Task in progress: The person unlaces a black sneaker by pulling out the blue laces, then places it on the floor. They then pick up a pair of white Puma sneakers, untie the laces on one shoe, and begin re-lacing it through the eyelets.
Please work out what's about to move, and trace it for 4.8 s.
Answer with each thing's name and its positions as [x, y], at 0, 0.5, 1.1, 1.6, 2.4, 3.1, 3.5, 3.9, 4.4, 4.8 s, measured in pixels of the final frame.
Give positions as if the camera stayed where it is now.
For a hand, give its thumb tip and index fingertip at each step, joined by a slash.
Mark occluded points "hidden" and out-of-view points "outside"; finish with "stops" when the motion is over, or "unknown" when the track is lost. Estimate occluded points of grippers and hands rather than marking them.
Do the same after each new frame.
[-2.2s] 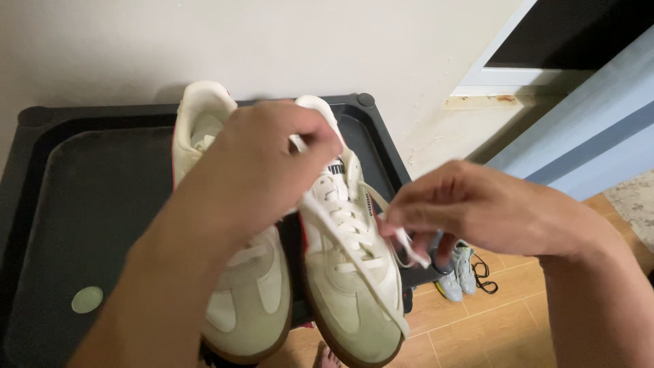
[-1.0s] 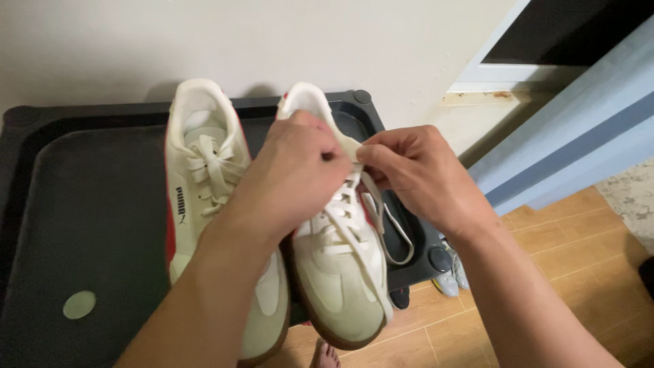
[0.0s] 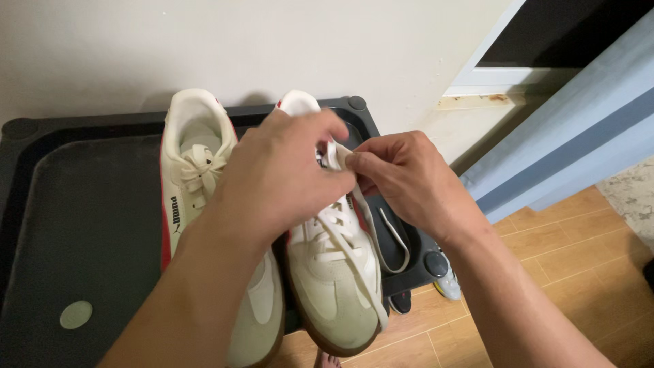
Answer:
white shoelace: [337, 215] [332, 203] [335, 209] [320, 201] [318, 201] [314, 201] [324, 199] [329, 202] [322, 213] [322, 209]
left hand: [347, 171]/[341, 135] [329, 139]/[329, 143] [338, 172]/[324, 167] [256, 87]/[283, 110] [305, 132]/[307, 154] [300, 35]/[319, 37] [310, 122]/[295, 76] [306, 187]/[310, 149] [309, 170]/[295, 158] [307, 168]/[304, 163]
right hand: [353, 154]/[346, 173] [355, 150]/[346, 166] [354, 150]/[347, 168] [353, 148]/[346, 170] [354, 150]/[345, 171] [324, 204]/[324, 171] [379, 126]/[372, 136] [361, 143]/[376, 121] [333, 181]/[328, 171] [343, 177]/[339, 169]

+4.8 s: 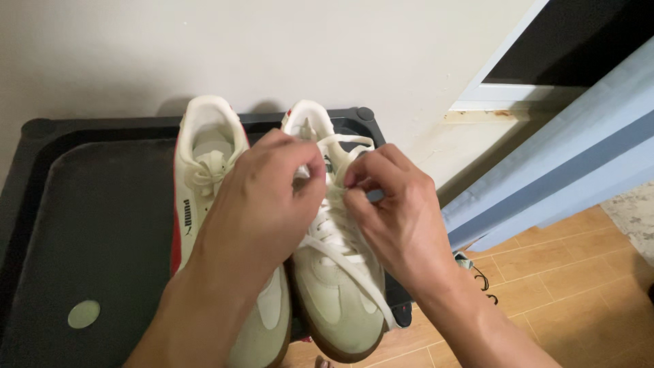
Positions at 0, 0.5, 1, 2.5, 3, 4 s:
white shoelace: [329, 220] [333, 225] [332, 208] [343, 209] [352, 203] [345, 216]
left hand: [316, 179]/[312, 174] [314, 177]/[310, 173] [316, 182]/[310, 172] [339, 190]/[338, 163] [348, 166]/[344, 164] [324, 191]/[313, 164]
right hand: [351, 188]/[347, 181] [332, 196]/[332, 186] [371, 163]/[355, 171] [370, 175]/[357, 192] [434, 126]/[440, 165] [366, 168]/[346, 154]

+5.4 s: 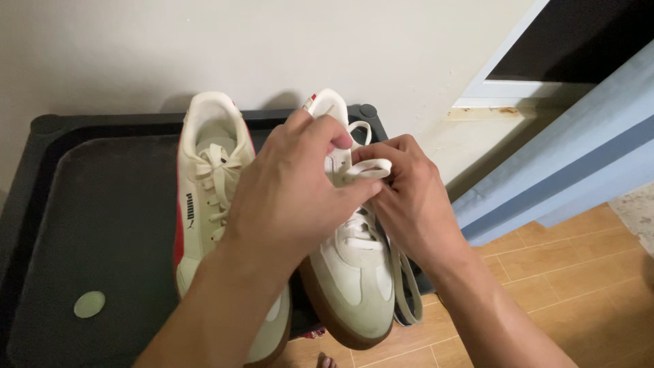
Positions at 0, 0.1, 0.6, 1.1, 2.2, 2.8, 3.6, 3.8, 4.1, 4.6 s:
white Puma sneaker: [347, 230] [348, 230] [336, 229] [333, 230] [334, 230] [332, 229] [334, 225] [337, 224] [337, 225] [342, 223]
white shoelace: [358, 199] [360, 200] [333, 199] [337, 212] [340, 228] [343, 237] [335, 220] [337, 218] [334, 216] [350, 210]
left hand: [367, 184]/[342, 153] [356, 187]/[348, 152] [311, 110]/[317, 127] [325, 177]/[327, 141] [295, 287]/[318, 255] [320, 213]/[322, 179] [326, 199]/[323, 178] [327, 194]/[321, 174] [320, 185]/[314, 168] [331, 186]/[318, 174]
right hand: [360, 178]/[354, 160] [358, 176]/[351, 159] [338, 189]/[336, 158] [337, 159]/[340, 153] [363, 181]/[352, 181] [338, 199]/[328, 183] [342, 198]/[338, 181] [335, 196]/[330, 177] [330, 196]/[322, 190] [398, 168]/[375, 173]

